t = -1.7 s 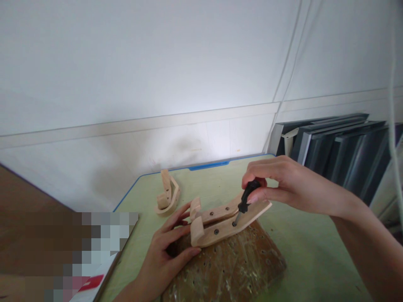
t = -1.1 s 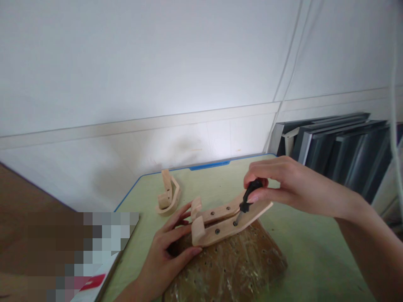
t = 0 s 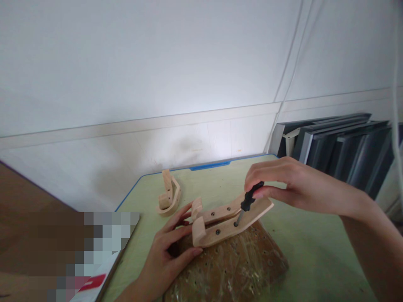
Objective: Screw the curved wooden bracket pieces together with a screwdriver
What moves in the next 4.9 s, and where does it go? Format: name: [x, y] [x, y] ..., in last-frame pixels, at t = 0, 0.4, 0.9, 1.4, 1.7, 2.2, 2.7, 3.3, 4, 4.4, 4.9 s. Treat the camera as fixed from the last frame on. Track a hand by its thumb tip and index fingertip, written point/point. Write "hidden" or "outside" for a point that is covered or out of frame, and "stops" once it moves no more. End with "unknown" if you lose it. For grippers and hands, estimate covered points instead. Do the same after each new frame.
right hand: [255, 197]/[249, 199] [253, 197]/[249, 196] [252, 198]/[253, 196] [251, 195]/[250, 193] [251, 194]/[250, 192] [256, 195]/[251, 197] [253, 199]/[257, 194] [253, 192]/[237, 193] [248, 196]/[242, 191] [247, 199]/[249, 196] [244, 196]/[250, 193]

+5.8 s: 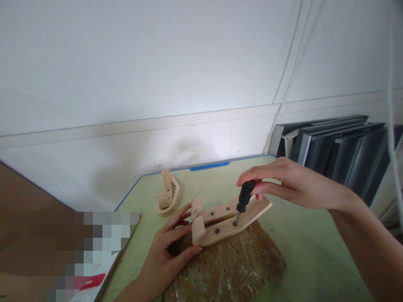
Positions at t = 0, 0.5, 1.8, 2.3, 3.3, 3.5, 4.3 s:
right hand: [253, 193]/[239, 190] [246, 195]/[245, 194] [241, 197]/[244, 200] [254, 192]/[235, 196] [239, 192]/[229, 185] [237, 194]/[230, 185] [225, 190]/[238, 187]

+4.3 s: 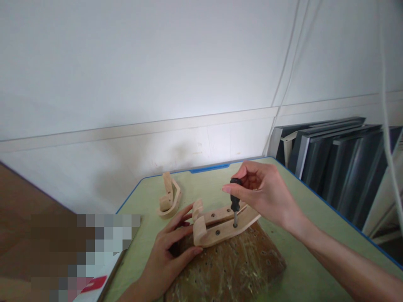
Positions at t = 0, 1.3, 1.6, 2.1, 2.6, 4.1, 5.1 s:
black-handled screwdriver: [236, 202] [232, 197] [231, 201] [231, 209] [234, 210] [235, 203] [235, 208]
right hand: [224, 191]/[237, 188] [241, 184]/[229, 189] [237, 190]/[225, 192] [230, 202]/[221, 199] [233, 204]/[226, 196] [240, 202]/[228, 210] [243, 205]/[234, 196]

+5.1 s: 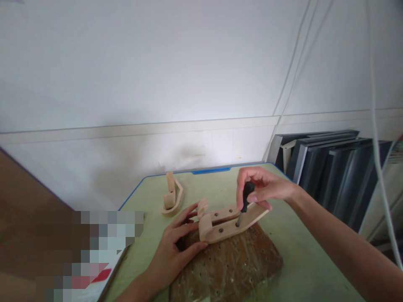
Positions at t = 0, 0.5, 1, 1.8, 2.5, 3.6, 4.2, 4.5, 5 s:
black-handled screwdriver: [244, 204] [238, 198] [236, 198] [242, 203] [242, 201] [239, 212] [243, 205] [238, 219] [244, 209]
right hand: [252, 201]/[244, 194] [245, 188]/[236, 193] [237, 189]/[231, 193] [244, 197]/[239, 201] [238, 194]/[237, 191] [245, 213]/[247, 215] [248, 208]/[247, 207] [239, 206]/[238, 204] [254, 212]/[246, 213]

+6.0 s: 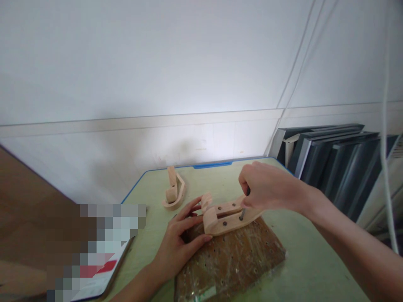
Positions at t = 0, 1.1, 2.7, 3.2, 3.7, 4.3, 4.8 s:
black-handled screwdriver: [244, 205] [251, 178] [243, 187] stops
curved wooden bracket: [182, 192] [182, 192] [182, 192] [181, 190] [183, 190] [184, 182] [210, 204]
left hand: [211, 234]/[214, 218] [206, 241]/[210, 225] [174, 201]/[183, 192] [180, 204]/[168, 190] [176, 204]/[160, 182] [175, 201]/[154, 181] [180, 227]/[178, 211]
right hand: [250, 198]/[251, 197] [253, 179]/[251, 174] [251, 189]/[249, 183] [252, 187]/[250, 181] [252, 187]/[250, 181] [253, 183]/[251, 178] [285, 170]/[281, 158]

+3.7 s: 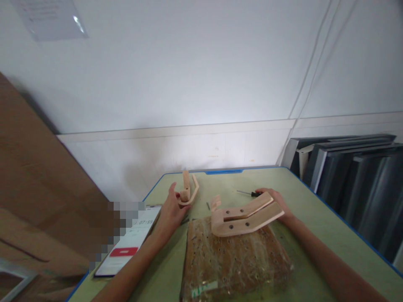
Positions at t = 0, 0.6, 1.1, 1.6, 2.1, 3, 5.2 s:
curved wooden bracket: [195, 191] [197, 184] [217, 204] [238, 222] [242, 229] [245, 232] hidden
left hand: [189, 203]/[177, 183] [188, 200]/[173, 181] [192, 220]/[191, 205] [191, 243]/[206, 225] [200, 243]/[218, 233] [203, 239]/[225, 233] unknown
right hand: [259, 194]/[257, 188] [260, 190]/[258, 186] [286, 178]/[283, 167] [271, 217]/[274, 175] [272, 222]/[264, 218] [276, 227]/[265, 227] unknown

